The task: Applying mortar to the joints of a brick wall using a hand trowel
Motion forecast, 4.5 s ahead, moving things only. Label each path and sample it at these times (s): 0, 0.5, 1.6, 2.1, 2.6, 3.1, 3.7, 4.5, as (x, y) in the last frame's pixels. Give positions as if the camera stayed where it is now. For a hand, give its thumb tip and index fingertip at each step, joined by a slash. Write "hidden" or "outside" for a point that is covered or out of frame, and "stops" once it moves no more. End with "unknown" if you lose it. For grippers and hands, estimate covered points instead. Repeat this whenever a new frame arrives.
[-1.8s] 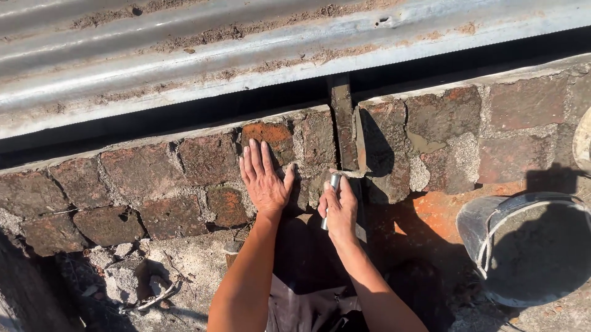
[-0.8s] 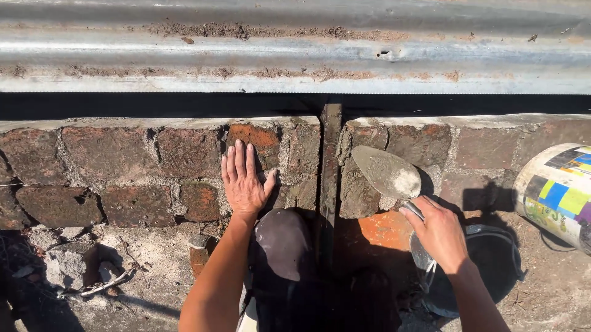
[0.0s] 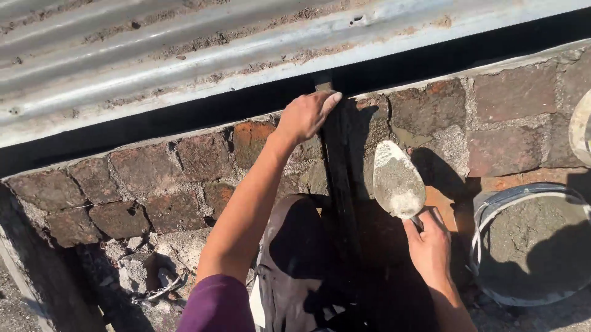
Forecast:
metal hand trowel: (400, 188) (378, 154) (359, 152) stops
left hand: (338, 94)/(324, 102) (379, 77)/(363, 81) (386, 86)/(368, 89) (382, 83)/(364, 89) (380, 83)/(360, 87) (381, 85)/(362, 88) stops
right hand: (406, 216)/(410, 210) (393, 162)/(389, 165) (375, 155)/(370, 163) (376, 166)/(373, 171) (375, 161)/(370, 168) stops

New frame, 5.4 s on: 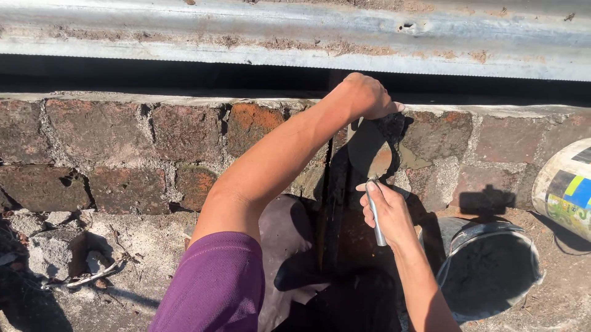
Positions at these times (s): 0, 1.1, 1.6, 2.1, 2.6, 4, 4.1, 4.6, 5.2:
metal hand trowel: (370, 164) (367, 185) (375, 194) (405, 143) (388, 201) (490, 289) (481, 300) (478, 306) (364, 272)
left hand: (401, 107)/(379, 101) (399, 110)/(380, 108) (390, 122)/(378, 97) (249, 153)/(221, 130) (254, 157)/(222, 134) outside outside outside/(275, 307) (299, 185)/(277, 161)
right hand: (371, 185)/(358, 188) (356, 205)/(344, 207) (375, 219)/(360, 223) (415, 176)/(423, 182) (402, 228)/(409, 238) (487, 312)/(497, 324) (481, 322)/(492, 330) (481, 326)/(491, 327) (382, 286)/(380, 294)

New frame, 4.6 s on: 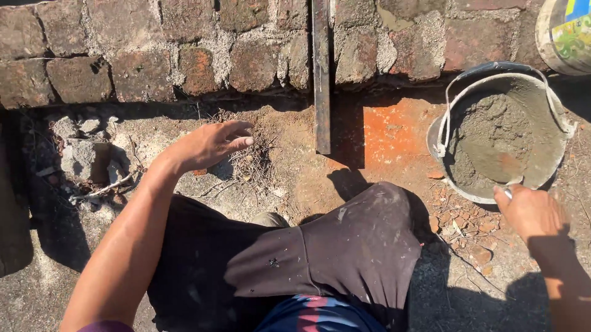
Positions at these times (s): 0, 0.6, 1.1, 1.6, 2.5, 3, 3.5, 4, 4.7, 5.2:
metal hand trowel: (497, 168) (356, 139) (343, 104) (342, 100) (351, 116) (350, 114) (344, 119) (362, 114) (360, 146) (362, 111)
left hand: (250, 142)/(253, 128) (279, 43)/(256, 21) (285, 39)/(260, 12) stops
right hand: (502, 184)/(520, 193) (377, 151)/(377, 161) (353, 102)/(354, 115) (352, 99)/(356, 113) (364, 119)/(377, 133) (364, 117)/(373, 132) (357, 122)/(368, 140) (374, 121)/(382, 137) (372, 141)/(388, 148) (367, 131)/(381, 137)

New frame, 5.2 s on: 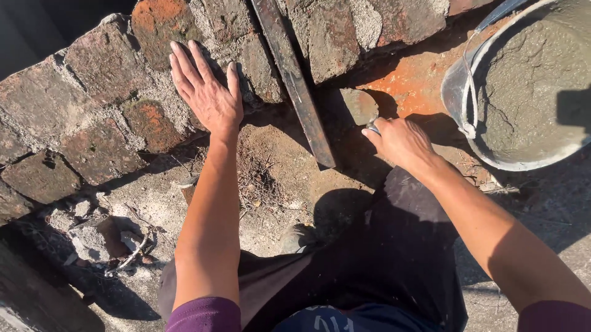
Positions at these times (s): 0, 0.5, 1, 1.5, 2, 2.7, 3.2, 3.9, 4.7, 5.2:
metal hand trowel: (353, 110) (372, 107) (451, 171) (579, 86) (542, 148) (546, 145) (398, 152) (307, 79) (307, 83) (293, 89)
left hand: (232, 61)/(190, 41) (231, 61)/(186, 43) (235, 64)/(192, 43) (313, 109)/(294, 90) (447, 191)/(436, 162) (363, 180)/(356, 154) (322, 165)/(314, 159) (229, 77)/(178, 52) (232, 83)/(181, 59) (233, 80)/(182, 56)
right hand: (366, 134)/(384, 133) (383, 137)/(398, 131) (465, 225)/(481, 221) (571, 118)/outside (549, 172)/(580, 187) (561, 164)/(549, 190) (423, 178)/(410, 188) (301, 123)/(296, 127) (299, 129)/(297, 136) (279, 133)/(287, 116)

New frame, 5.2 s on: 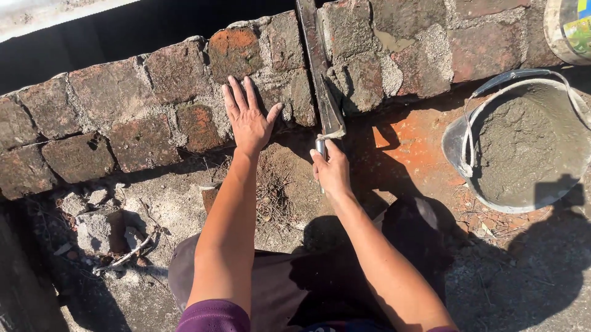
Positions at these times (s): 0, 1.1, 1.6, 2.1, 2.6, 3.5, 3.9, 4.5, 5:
metal hand trowel: (331, 116) (366, 87) (364, 107) (350, 118) (349, 119) (342, 96) (339, 94) (342, 95) (342, 85)
right hand: (313, 150)/(321, 138) (368, 114)/(362, 114) (353, 143)/(349, 138) (331, 149)/(327, 146) (327, 149)/(322, 147) (332, 127)/(329, 124) (326, 126)/(324, 123) (329, 126)/(326, 125) (327, 120)/(324, 118)

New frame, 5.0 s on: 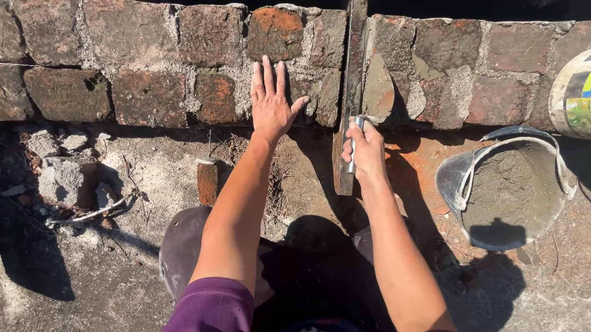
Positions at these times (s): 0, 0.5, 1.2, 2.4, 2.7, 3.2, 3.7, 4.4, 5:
metal hand trowel: (376, 99) (395, 98) (408, 134) (552, 261) (520, 223) (485, 228) (522, 225) (521, 234) (495, 231)
left hand: (309, 101)/(281, 67) (309, 99)/(280, 64) (309, 101)/(281, 67) (312, 144)/(294, 107) (310, 147)/(289, 107) (305, 153)/(291, 110) stops
right hand: (352, 128)/(348, 125) (401, 118)/(392, 129) (416, 151)/(407, 163) (513, 273)/(511, 292) (522, 254)/(531, 271) (502, 249)/(515, 267) (522, 253)/(535, 270) (530, 262)/(559, 277) (517, 254)/(516, 272)

